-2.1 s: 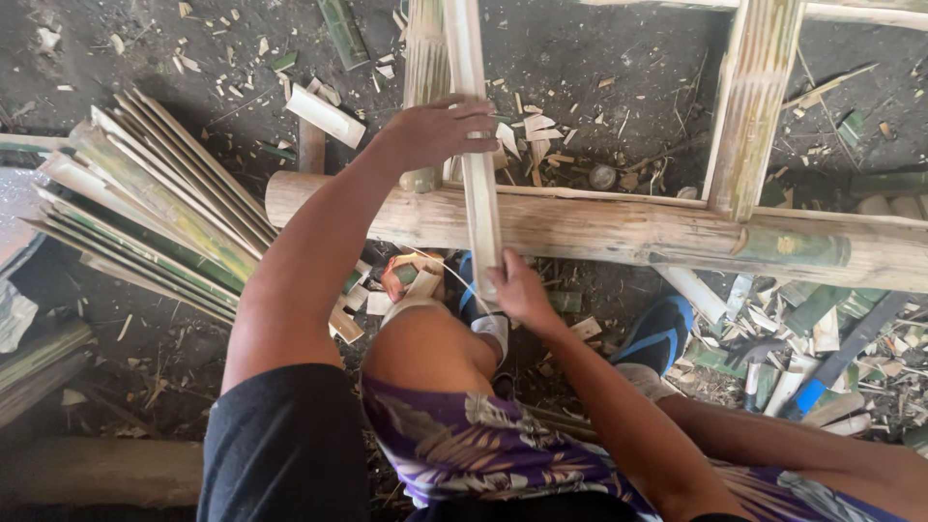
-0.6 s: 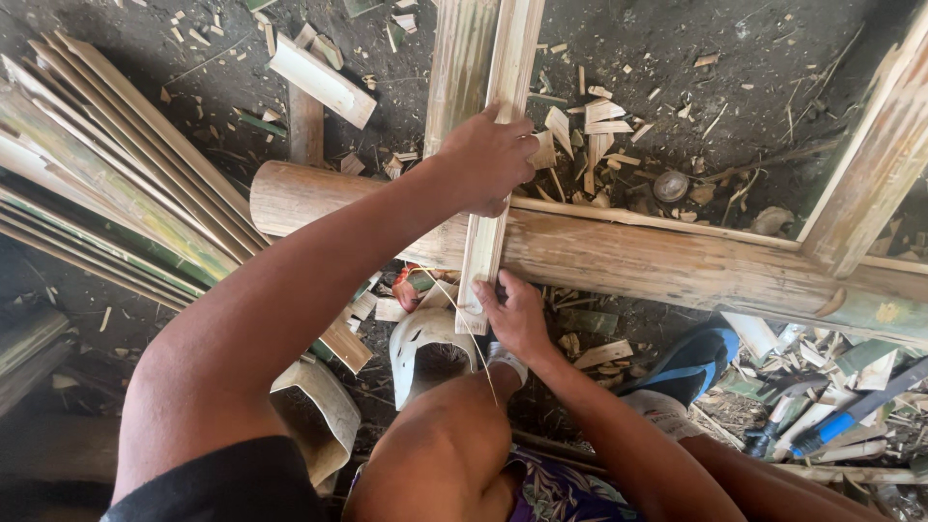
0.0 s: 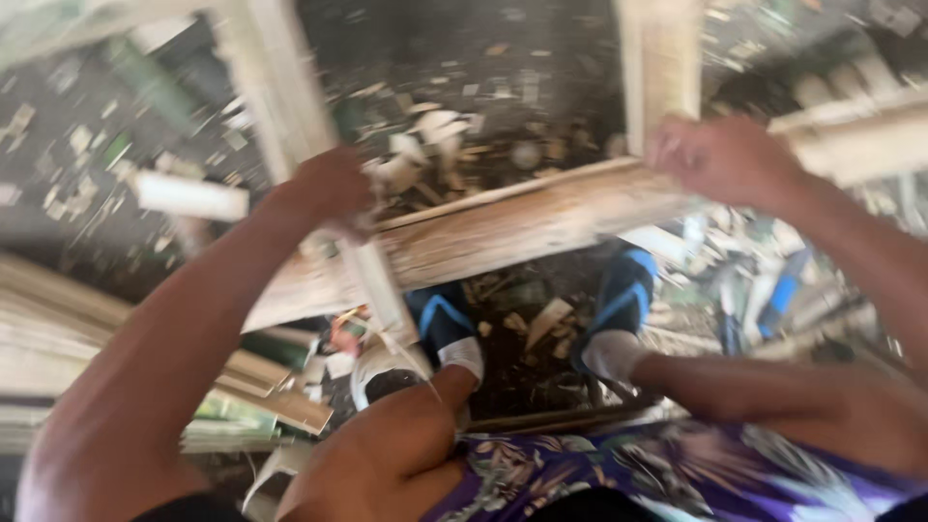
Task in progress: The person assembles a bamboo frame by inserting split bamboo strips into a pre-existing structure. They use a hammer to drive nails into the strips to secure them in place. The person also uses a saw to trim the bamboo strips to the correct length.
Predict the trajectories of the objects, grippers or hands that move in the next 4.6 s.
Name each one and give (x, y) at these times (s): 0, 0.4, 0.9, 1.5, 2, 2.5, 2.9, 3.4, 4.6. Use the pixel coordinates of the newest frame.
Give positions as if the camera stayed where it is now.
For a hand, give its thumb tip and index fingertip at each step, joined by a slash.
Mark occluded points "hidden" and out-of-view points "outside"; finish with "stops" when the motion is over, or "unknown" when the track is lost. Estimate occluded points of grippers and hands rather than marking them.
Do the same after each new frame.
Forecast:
pale split bamboo strip: (331, 167) (513, 168) (668, 187) (671, 203) (674, 199) (679, 211) (775, 178) (788, 174) (769, 170)
blue-handled saw: (783, 290) (783, 290) (799, 248) (794, 220) (740, 194) (726, 189) (750, 169) (791, 169) (744, 154)
left hand: (356, 242)/(350, 213) (568, 185)/(544, 164) (713, 178)/(673, 171) (719, 190)/(684, 177) (716, 196)/(674, 183) (620, 264)/(621, 219) (685, 276)/(682, 254) (666, 300)/(664, 280) (641, 296)/(641, 288)
right hand: (656, 157)/(651, 145) (751, 269)/(753, 270) (743, 307)/(784, 299) (763, 281)/(789, 261) (744, 266)/(762, 242) (732, 264)/(751, 252) (755, 237)/(775, 233) (788, 232)/(814, 221) (754, 232)/(775, 230)

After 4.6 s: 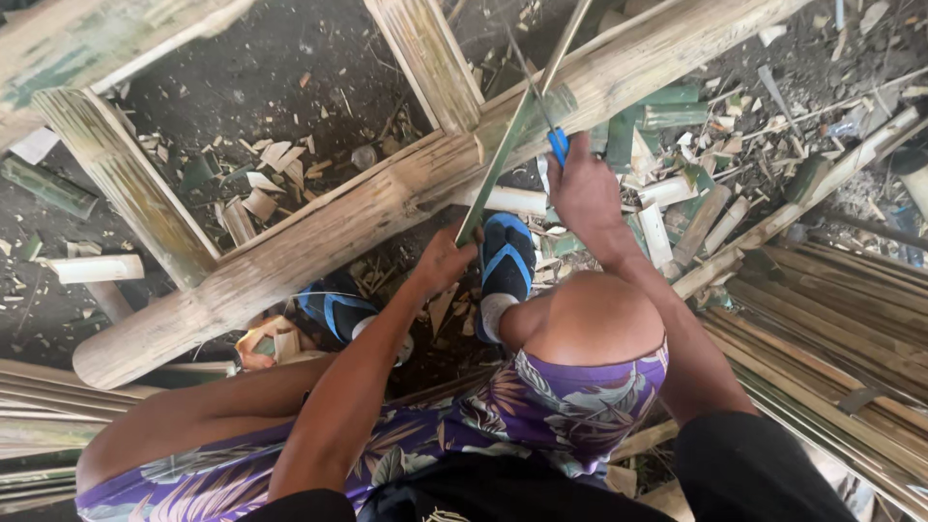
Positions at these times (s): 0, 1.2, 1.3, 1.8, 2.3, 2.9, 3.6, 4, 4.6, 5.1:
pale split bamboo strip: (528, 109) (370, 259) (420, 163) (405, 100) (220, 150) (168, 187) (176, 199) stops
blue-handled saw: (542, 104) (514, 97) (513, 100) (522, 105) stops
claw hammer: (625, 244) (625, 244) (625, 244) (625, 244) (625, 244) (625, 244) (625, 244) (625, 244) (625, 244) (573, 243)
thin bamboo sliver: hidden hidden hidden hidden (310, 294) (254, 379) (182, 490) (181, 476) stops
left hand: (473, 253)/(477, 247) (335, 276)/(345, 268) (371, 219)/(369, 203) (364, 180)/(343, 105) (239, 358)/(241, 356) (244, 362)/(246, 363) outside (250, 454)/(255, 446) (269, 432)/(263, 424) (330, 375)/(332, 378)
right hand: (550, 167)/(573, 160) (512, 161)/(512, 140) (488, 175)/(483, 156) (403, 176)/(394, 166) (240, 163)/(254, 152) (227, 231)/(232, 211) (296, 199)/(298, 195) (326, 207)/(333, 209) (578, 246)/(611, 244) (589, 247)/(585, 231)

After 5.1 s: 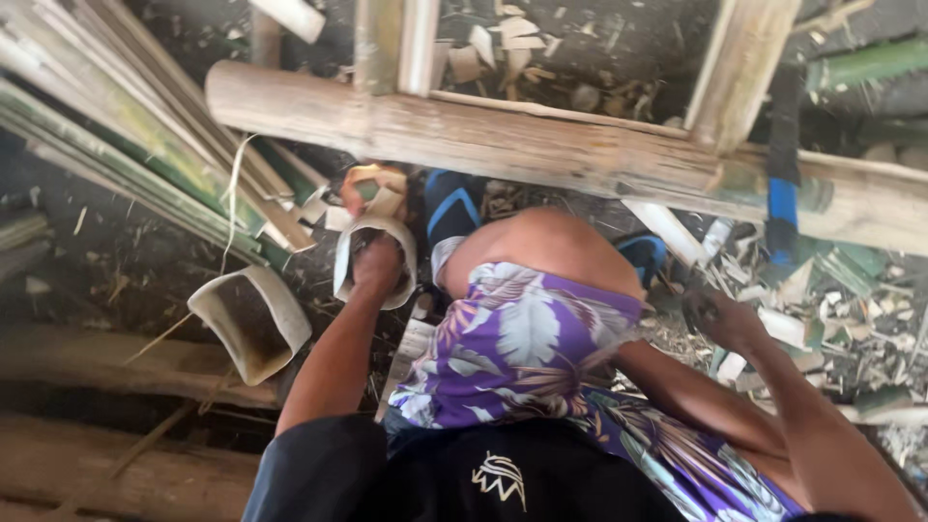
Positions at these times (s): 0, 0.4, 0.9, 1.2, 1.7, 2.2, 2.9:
claw hammer: (703, 307) (582, 170) (495, 121) (488, 122) (458, 115) stops
rectangular plastic nail container: (251, 322) (251, 322) (251, 322) (251, 322) (259, 320) (146, 227) outside
left hand: (393, 250)/(390, 253) (392, 241)/(391, 235) (387, 222)/(387, 215) (392, 288)/(394, 288) (286, 313)/(268, 308) (198, 261)/(197, 252) outside
right hand: (697, 316)/(700, 300) (575, 191)/(572, 186) (494, 145)/(501, 159) (486, 148)/(502, 158) (459, 138)/(477, 143) (460, 142)/(476, 152) (452, 141)/(468, 150)

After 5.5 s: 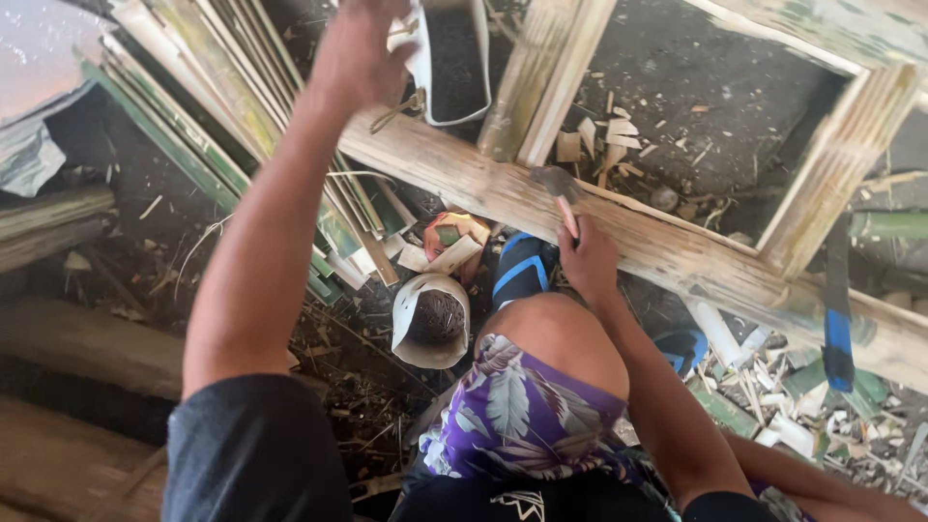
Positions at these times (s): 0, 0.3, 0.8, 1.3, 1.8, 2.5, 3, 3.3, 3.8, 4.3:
claw hammer: (567, 213) (565, 218) (565, 217) (589, 194) (582, 222) (572, 198) (585, 206) (578, 196) (571, 224) (562, 207)
left hand: (409, 63)/(404, 36) (436, 96)/(440, 78) (452, 93)/(459, 82) (503, 112)/(504, 99) (530, 158)/(531, 157) (521, 148)/(537, 150) (521, 132)/(543, 125) (520, 132)/(543, 127) (522, 137)/(542, 128) (489, 106)/(496, 86)
right hand: (561, 226)/(571, 226) (561, 234)/(569, 226) (563, 232)/(570, 225) (579, 221)/(588, 220) (581, 257)/(588, 243) (574, 238)/(581, 237) (575, 249)/(577, 247) (576, 240)/(585, 229) (569, 242)/(580, 236) (567, 239)/(581, 239)

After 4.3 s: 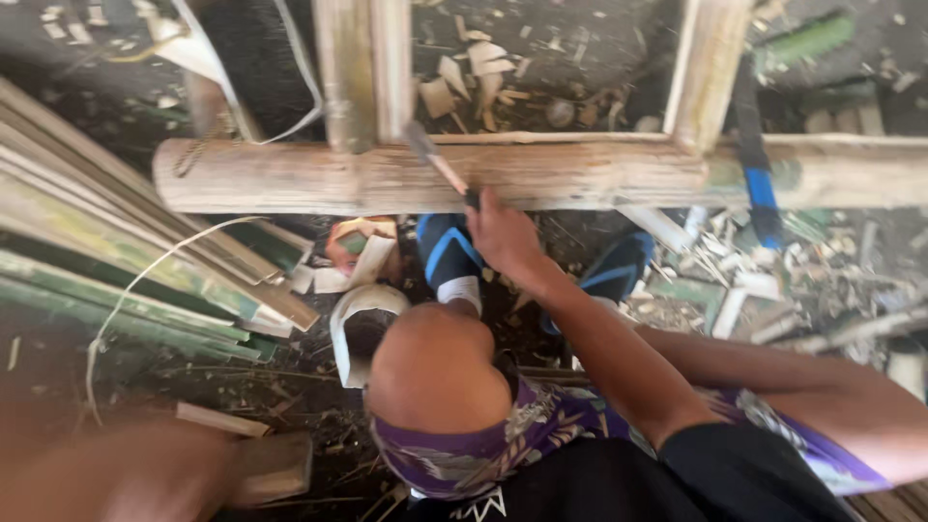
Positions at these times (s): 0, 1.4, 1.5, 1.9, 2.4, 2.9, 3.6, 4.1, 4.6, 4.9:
claw hammer: (450, 174) (451, 189) (453, 184) (487, 114) outside outside (720, 216) (633, 172) (518, 78) outside
left hand: (318, 95)/(314, 68) (282, 77)/(284, 70) (280, 74)/(284, 74) (276, 23)/(273, 18) outside outside (549, 63)/(552, 11) (428, 58)/outside (384, 55)/outside (403, 38)/outside
right hand: (468, 207)/(484, 199) (471, 217)/(484, 208) (474, 212)/(486, 208) (500, 157)/(506, 165) outside/(506, 4) (521, 52)/(529, 53) (690, 274)/(691, 257) (616, 223)/(614, 217) (511, 126)/(514, 116) (457, 14)/(449, 23)

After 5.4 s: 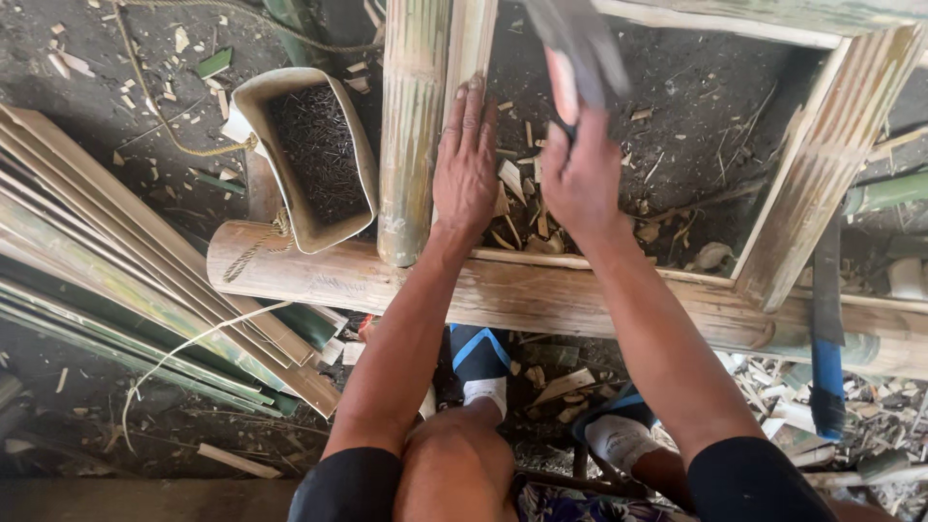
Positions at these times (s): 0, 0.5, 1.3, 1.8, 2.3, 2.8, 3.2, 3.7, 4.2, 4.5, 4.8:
claw hammer: (566, 84) (531, 54) (540, 48) (571, 205) (567, 204) (565, 201) (538, 198) (581, 209) (496, 163) (507, 169) (537, 269)
left hand: (475, 148)/(486, 90) (475, 145)/(486, 90) (485, 142)/(497, 96) (330, 171)/(325, 139) (326, 169)/(325, 162) (362, 146)/(366, 143) (437, 125)/(439, 121) (455, 165)/(406, 96) (453, 164)/(386, 95) (451, 166)/(386, 101) (429, 187)/(399, 148)
right hand: (556, 118)/(568, 98) (549, 98)/(560, 89) (543, 89)/(557, 86) (552, 246)/(548, 249) (550, 243)/(547, 244) (550, 240)/(546, 245) (541, 248)/(545, 237) (548, 234)/(550, 225) (513, 204)/(526, 194) (515, 212)/(533, 206) (547, 305)/(559, 294)

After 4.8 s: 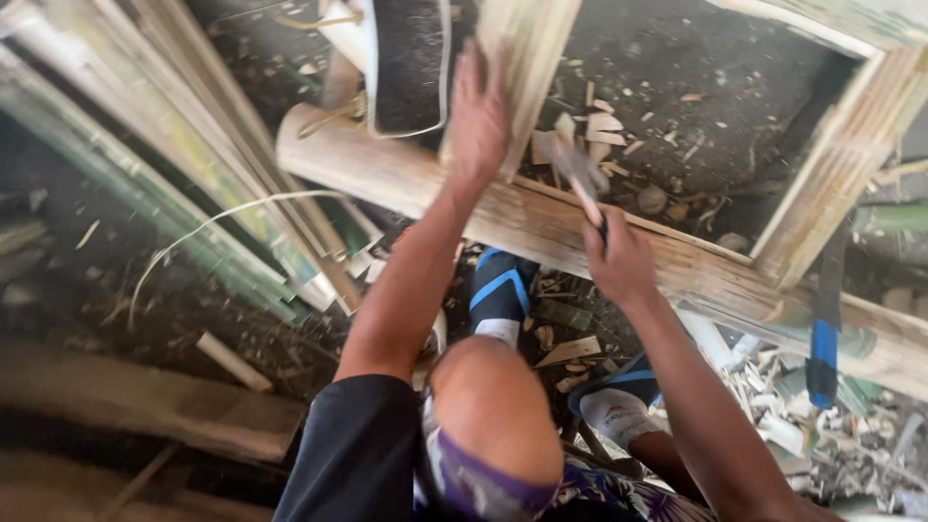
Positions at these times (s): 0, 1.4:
left hand: (505, 102)/(494, 49) (306, 261)/(253, 228)
right hand: (589, 230)/(602, 223) (540, 269)/(541, 242)

